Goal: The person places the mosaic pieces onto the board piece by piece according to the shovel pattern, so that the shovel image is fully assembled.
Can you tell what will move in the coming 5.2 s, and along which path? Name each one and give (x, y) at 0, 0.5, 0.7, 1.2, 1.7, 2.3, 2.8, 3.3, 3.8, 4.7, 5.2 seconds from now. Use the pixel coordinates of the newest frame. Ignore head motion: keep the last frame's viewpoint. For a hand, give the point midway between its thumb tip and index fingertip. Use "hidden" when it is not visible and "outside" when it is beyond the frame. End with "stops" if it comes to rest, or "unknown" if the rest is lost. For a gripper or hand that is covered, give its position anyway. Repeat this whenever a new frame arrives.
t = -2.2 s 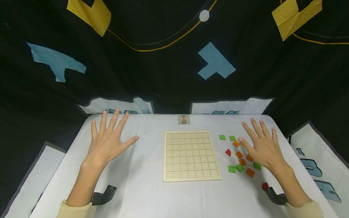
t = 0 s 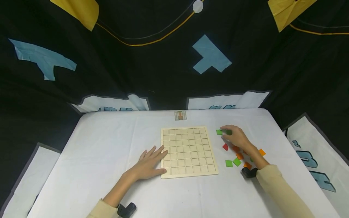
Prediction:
green square tile: (219, 132) (219, 132) (217, 130) (200, 129) (194, 130) (191, 130) stops
right hand: (217, 132) (215, 131) (212, 130) (196, 128) (189, 129) (186, 130) (186, 130) (186, 130) (197, 129) (224, 133) (224, 132)

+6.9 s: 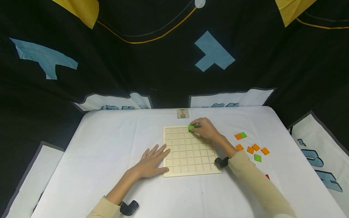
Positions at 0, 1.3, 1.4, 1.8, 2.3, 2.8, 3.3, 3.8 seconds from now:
right hand: (186, 127) (182, 128) (183, 128) (193, 125) (213, 125) (233, 129) (239, 132) (237, 133)

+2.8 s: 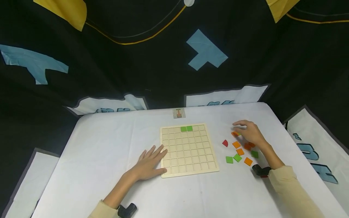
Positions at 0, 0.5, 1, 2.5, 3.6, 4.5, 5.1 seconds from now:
green square tile: (239, 132) (239, 132) (239, 131) (207, 121) (179, 128) (177, 129) (177, 130)
right hand: (229, 127) (235, 130) (234, 131) (203, 121) (175, 127) (173, 129) (172, 129)

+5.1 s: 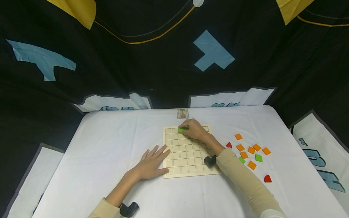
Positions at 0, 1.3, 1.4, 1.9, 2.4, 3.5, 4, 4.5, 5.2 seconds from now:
orange square tile: (238, 137) (238, 137) (238, 137) (238, 137) (238, 136) (238, 138) (229, 135) (210, 132) (193, 133)
right hand: (176, 130) (197, 123) (202, 123) (227, 128) (232, 135) (232, 138) (224, 134) (205, 131) (187, 133)

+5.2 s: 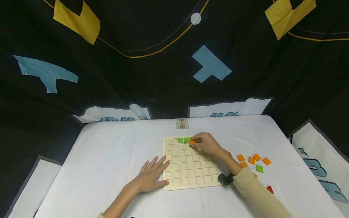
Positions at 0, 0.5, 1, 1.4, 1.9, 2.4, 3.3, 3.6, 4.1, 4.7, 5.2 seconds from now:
orange square tile: (240, 158) (240, 158) (240, 158) (240, 158) (240, 158) (240, 158) (240, 158) (240, 158) (240, 158) (240, 157) (237, 151)
right hand: (187, 142) (183, 144) (183, 145) (183, 145) (182, 146) (190, 141) (230, 149) (234, 156) (235, 158) (235, 158) (231, 151)

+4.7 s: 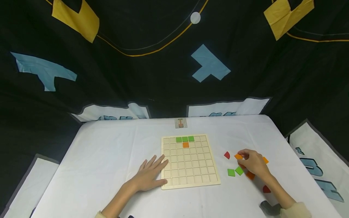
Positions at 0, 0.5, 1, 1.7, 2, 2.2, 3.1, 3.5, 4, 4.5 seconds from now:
orange square tile: (238, 157) (235, 151) (216, 145) (192, 150) (190, 152) (189, 152) (187, 151) stops
right hand: (233, 157) (229, 151) (211, 144) (188, 149) (186, 151) (185, 151) (183, 150) (182, 150) (186, 148) (208, 144)

